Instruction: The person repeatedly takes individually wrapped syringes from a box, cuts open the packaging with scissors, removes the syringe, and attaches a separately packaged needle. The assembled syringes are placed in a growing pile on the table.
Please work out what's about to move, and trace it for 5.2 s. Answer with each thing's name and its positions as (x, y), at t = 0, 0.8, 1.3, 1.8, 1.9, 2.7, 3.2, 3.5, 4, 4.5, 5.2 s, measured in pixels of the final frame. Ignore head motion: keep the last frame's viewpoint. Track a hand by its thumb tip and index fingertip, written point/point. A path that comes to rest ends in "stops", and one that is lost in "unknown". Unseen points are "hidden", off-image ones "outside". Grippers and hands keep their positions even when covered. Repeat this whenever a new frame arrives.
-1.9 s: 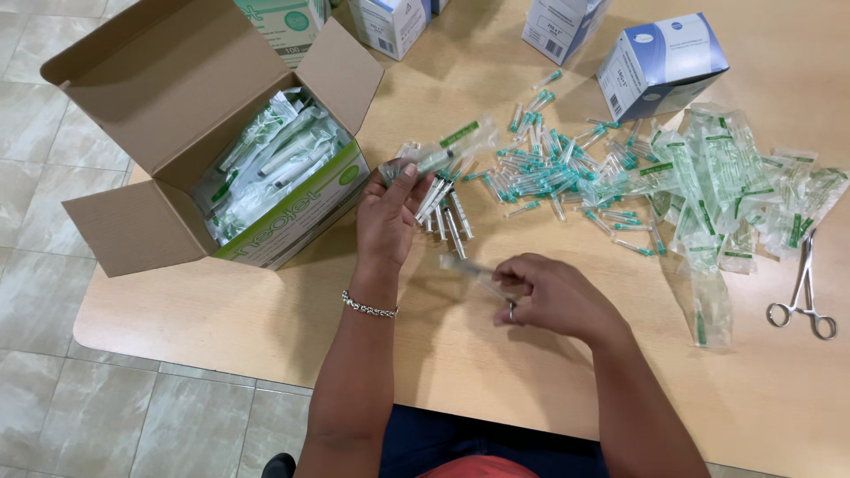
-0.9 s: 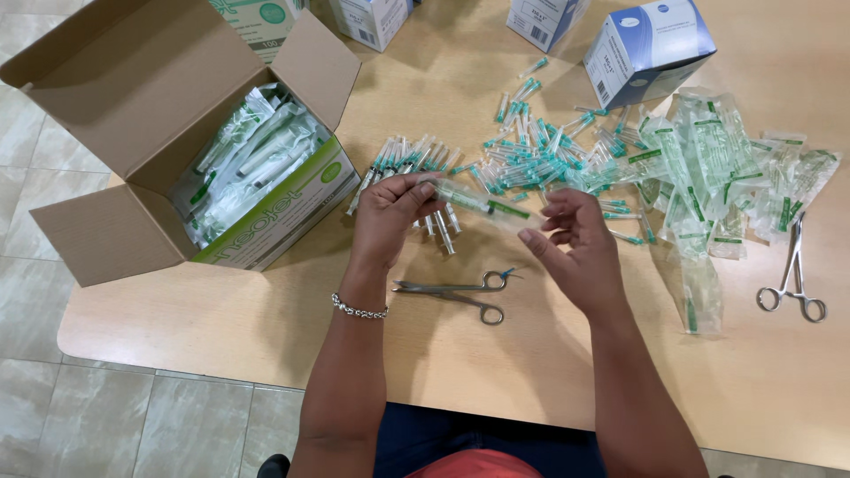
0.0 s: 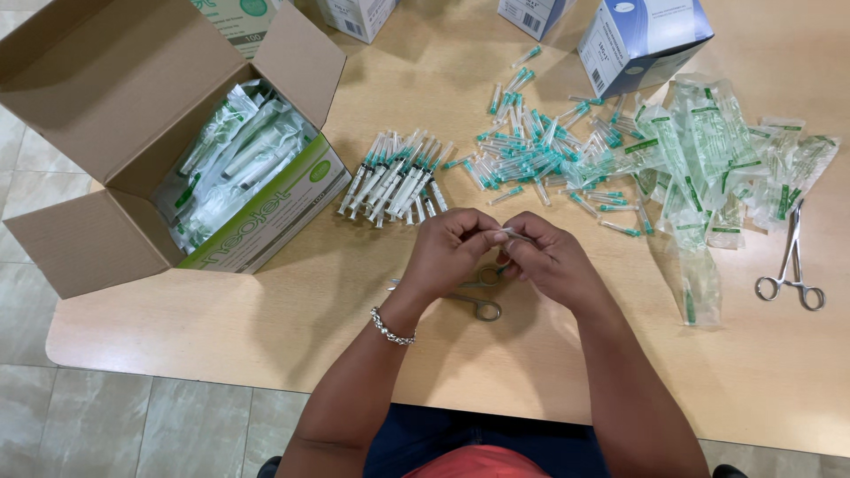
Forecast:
clear and green syringe wrapper: (506, 236) (547, 210) (533, 215) (758, 129) (745, 113) (754, 65) stops
plastic syringe: (502, 236) (522, 211) (500, 224) (449, 183) (448, 180) (421, 177) (435, 188) (448, 197) (462, 208) (470, 208) (384, 180)
capped needle with teal hub: (506, 195) (506, 195) (506, 195) (506, 195) (506, 195) (508, 207) (520, 213) (508, 218) (514, 217) (521, 213) hidden
left hand: (502, 232)/(502, 230) (496, 223)/(493, 208) (508, 233)/(502, 215) (439, 189)/(447, 167) (437, 189)/(445, 164) (448, 190)/(443, 179) (450, 194)/(424, 170) (464, 201)/(437, 184) (478, 214)/(465, 205) (480, 210)/(474, 207) (391, 181)/(386, 159)
right hand: (507, 240)/(502, 242) (559, 201)/(564, 206) (530, 209)/(530, 216) (754, 183)/(746, 175) (772, 180)/(744, 164) (508, 211)/(515, 200) (521, 222)/(518, 211) (509, 220)/(502, 214) (512, 214)/(508, 211) (525, 211)/(517, 213) (539, 206)/(539, 194)

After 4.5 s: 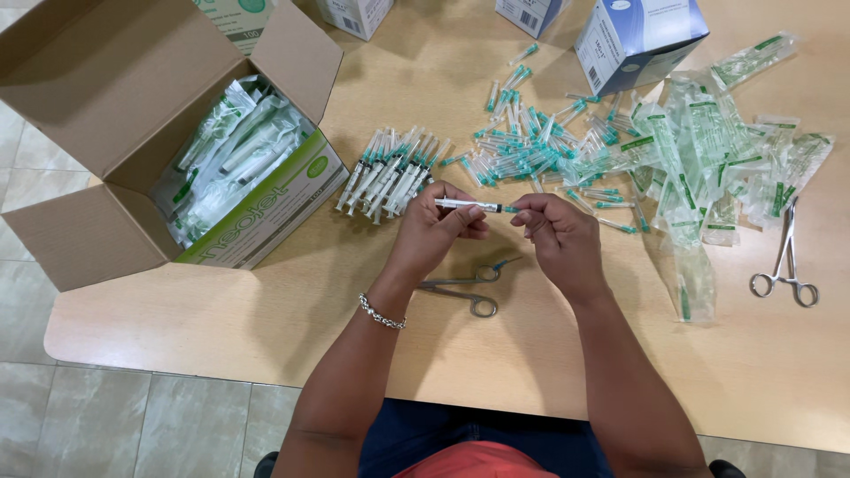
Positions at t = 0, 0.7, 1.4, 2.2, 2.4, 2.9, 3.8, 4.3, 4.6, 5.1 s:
steel scissors: (453, 287) (453, 287) (453, 287) (453, 287) (453, 287) (453, 287) (451, 276) (503, 205) stops
plastic syringe: (469, 204) (383, 177) hidden hidden hidden hidden hidden hidden hidden hidden
clear and green syringe wrapper: hidden hidden (246, 92) (448, 207) (520, 209) (488, 214) (414, 134) (447, 156) (455, 157) (450, 162)
plastic syringe: hidden hidden hidden (442, 212) (514, 212) (480, 214) (401, 145) (433, 169) (441, 172) (438, 176)
left hand: (478, 207)/(473, 204) (390, 177)/(386, 156) (199, 122)/(241, 84) (412, 163)/(416, 164) (503, 181)/(507, 168) (466, 226)/(471, 201) (381, 155)/(385, 148) (419, 174)/(419, 165) (424, 177)/(424, 171) (424, 181)/(424, 174)
right hand: (524, 207)/(516, 210) (538, 202)/(537, 191) (537, 209)/(531, 202) (507, 235)/(507, 215) (501, 244)/(502, 218) (517, 223)/(525, 210) (479, 289)/(485, 282) (488, 262)/(493, 246) (487, 258)/(494, 245) (482, 254)/(495, 253)

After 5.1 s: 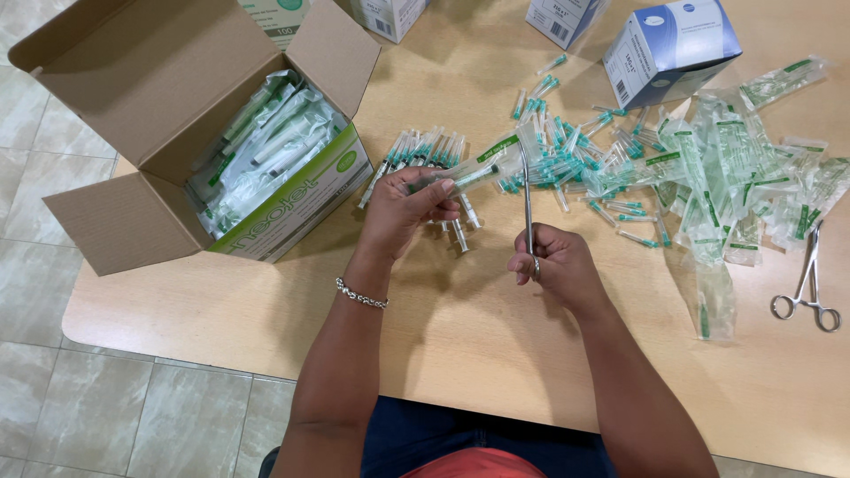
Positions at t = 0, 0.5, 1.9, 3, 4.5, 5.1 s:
steel scissors: (527, 212) (532, 212) (482, 298) (490, 290) stops
clear and green syringe wrapper: (478, 166) (477, 172) (469, 146) (515, 236) (591, 216) (544, 220)
plastic syringe: (465, 179) (464, 183) (455, 160) (506, 242) (555, 227) (509, 220)
left hand: (451, 183)/(451, 177) (450, 185)/(450, 179) (433, 176)/(431, 165) (502, 237)/(503, 235) (521, 256)/(520, 240) (514, 235)/(507, 226)
right hand: (504, 259)/(516, 259) (511, 269)/(518, 263) (514, 340)/(510, 279) (509, 252)/(513, 250) (593, 208)/(608, 198) (542, 223)/(556, 217)

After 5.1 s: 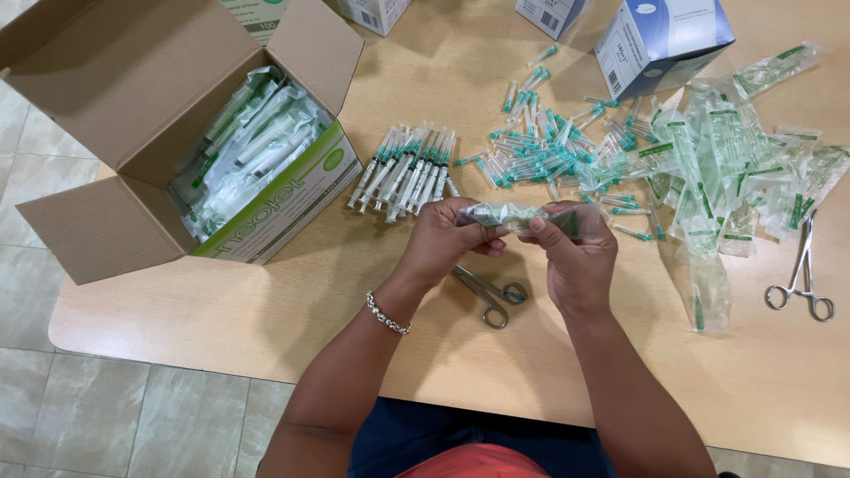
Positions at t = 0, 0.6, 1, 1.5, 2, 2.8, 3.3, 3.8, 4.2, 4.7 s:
clear and green syringe wrapper: (534, 218) (535, 222) (595, 198) (679, 125) (679, 125) (679, 125) (679, 125) (679, 125) (679, 125) hidden
plastic syringe: (502, 215) (493, 218) (481, 203) (468, 190) (455, 197) (477, 207) (485, 215) (493, 213) (389, 164) hidden
capped needle with teal hub: (552, 189) (552, 189) (552, 189) (552, 189) (556, 199) (536, 207) (534, 212) (535, 215) hidden hidden
left hand: (507, 230)/(501, 222) (501, 226)/(501, 212) (477, 210)/(482, 194) (461, 200)/(458, 185) (444, 182)/(459, 180) (476, 211)/(489, 196) (496, 228)/(501, 208) (498, 219)/(502, 201) (388, 171)/(388, 148) (325, 134)/(317, 136)
right hand: (535, 218)/(550, 212) (523, 225)/(534, 224) (636, 190)/(633, 193) (796, 194)/(680, 163) (549, 203)/(557, 196) (544, 207)/(537, 201) (541, 209)/(532, 208) (536, 211)/(529, 210) (528, 208)/(532, 193) (536, 207)/(535, 196)

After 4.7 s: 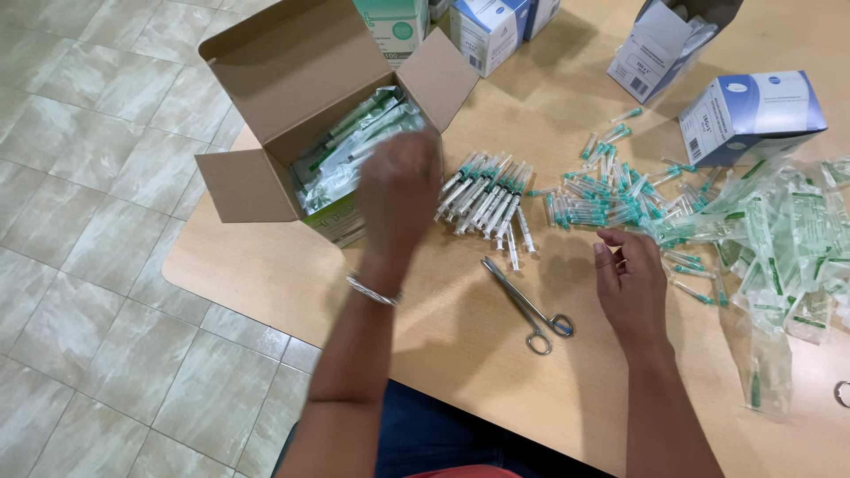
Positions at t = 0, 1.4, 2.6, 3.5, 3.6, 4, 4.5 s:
steel scissors: (526, 304) (526, 304) (529, 299) (601, 241) (600, 241) (602, 240) (532, 309)
clear and green syringe wrapper: hidden (552, 215) (527, 158) (551, 185) (551, 184) (549, 192) (535, 170)
plastic syringe: hidden (562, 215) (512, 161) (535, 184) (536, 184) (539, 190) (519, 169)
left hand: (433, 142)/(425, 143) (565, 216)/(553, 198) (490, 176)/(480, 169) (509, 190)/(500, 182) (508, 190)/(498, 182) (512, 193)/(504, 185) (491, 179)/(483, 174)
right hand: (602, 244)/(602, 234) (595, 250)/(594, 246) (557, 325)/(559, 323) (567, 282)/(579, 285) (567, 279)/(578, 287) (563, 278)/(577, 285) (544, 366)/(554, 284)

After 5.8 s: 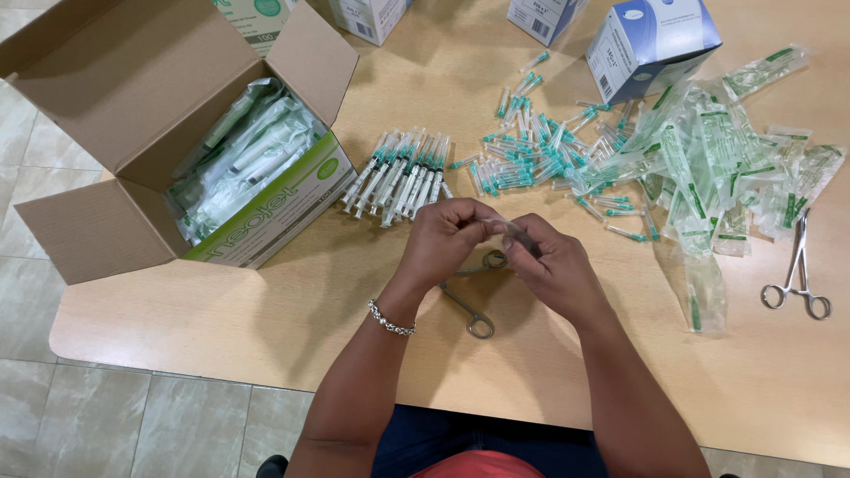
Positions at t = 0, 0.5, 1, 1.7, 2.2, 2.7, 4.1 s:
clear and green syringe wrapper: (511, 232) (600, 177) (735, 164) (706, 320) stops
plastic syringe: (509, 230) (559, 232) (515, 206) (438, 175) (451, 187) (451, 188) (469, 195)
capped needle with teal hub: hidden hidden hidden hidden (605, 222) (591, 214) (525, 208)
left hand: (503, 221)/(503, 215) (516, 249)/(510, 226) (498, 231)/(502, 233) (467, 191)/(465, 177) (456, 185)/(440, 165) (456, 187)/(442, 165) (469, 192)/(460, 176)
right hand: (507, 242)/(506, 241) (588, 193)/(579, 197) (714, 184)/(720, 199) (660, 197)/(668, 197) (586, 217)/(599, 214) (587, 210)/(590, 206) (531, 209)/(524, 202)

